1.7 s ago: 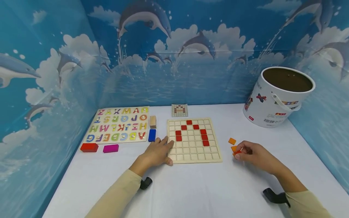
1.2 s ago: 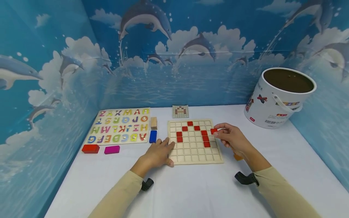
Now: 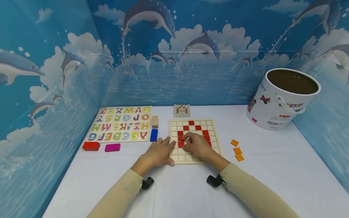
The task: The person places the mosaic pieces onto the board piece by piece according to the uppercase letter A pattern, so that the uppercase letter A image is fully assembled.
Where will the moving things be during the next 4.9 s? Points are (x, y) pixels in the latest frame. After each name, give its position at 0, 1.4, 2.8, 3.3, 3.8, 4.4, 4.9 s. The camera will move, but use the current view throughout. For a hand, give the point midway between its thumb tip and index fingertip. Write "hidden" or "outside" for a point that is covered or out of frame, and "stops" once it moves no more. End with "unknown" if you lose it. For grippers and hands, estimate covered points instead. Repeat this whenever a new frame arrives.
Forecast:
orange square mosaic tile: (234, 143) (234, 143) (210, 127) (190, 137) (187, 139) stops
right hand: (189, 143) (237, 140) (216, 126) (196, 136) (194, 138) (238, 136) (240, 147)

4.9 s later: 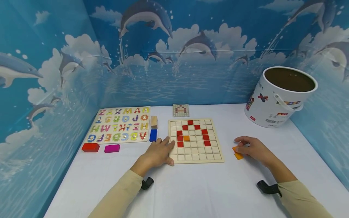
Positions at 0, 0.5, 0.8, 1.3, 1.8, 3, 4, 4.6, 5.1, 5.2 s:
orange square mosaic tile: (236, 149) (236, 149) (231, 142) (222, 130) (198, 132) (193, 138) stops
orange square mosaic tile: (239, 156) (239, 156) (239, 156) (239, 156) (239, 156) (239, 156) (238, 157) (237, 157) (240, 142) (239, 135)
right hand: (239, 145) (239, 149) (240, 141) (226, 130) (202, 132) (214, 133) (242, 154) (240, 158) (243, 139) (242, 134)

